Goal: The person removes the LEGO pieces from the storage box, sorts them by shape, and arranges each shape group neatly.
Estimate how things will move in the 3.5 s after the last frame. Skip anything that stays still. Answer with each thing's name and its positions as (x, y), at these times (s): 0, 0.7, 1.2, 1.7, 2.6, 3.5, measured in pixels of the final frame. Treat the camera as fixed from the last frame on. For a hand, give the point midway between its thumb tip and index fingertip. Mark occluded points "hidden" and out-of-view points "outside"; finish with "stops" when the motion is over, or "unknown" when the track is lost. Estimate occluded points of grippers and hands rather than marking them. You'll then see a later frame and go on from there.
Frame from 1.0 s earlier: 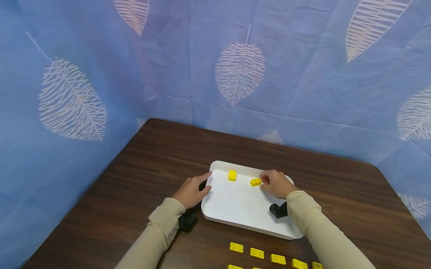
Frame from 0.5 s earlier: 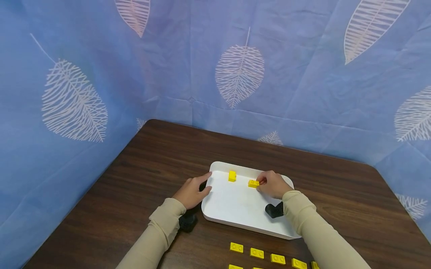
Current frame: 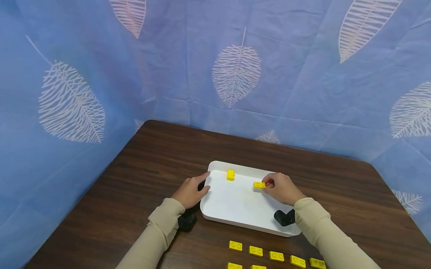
yellow rectangular LEGO brick: (259, 185) (314, 234) outside outside hidden hidden
right hand: (269, 188) (325, 239) outside outside (248, 183) (234, 179)

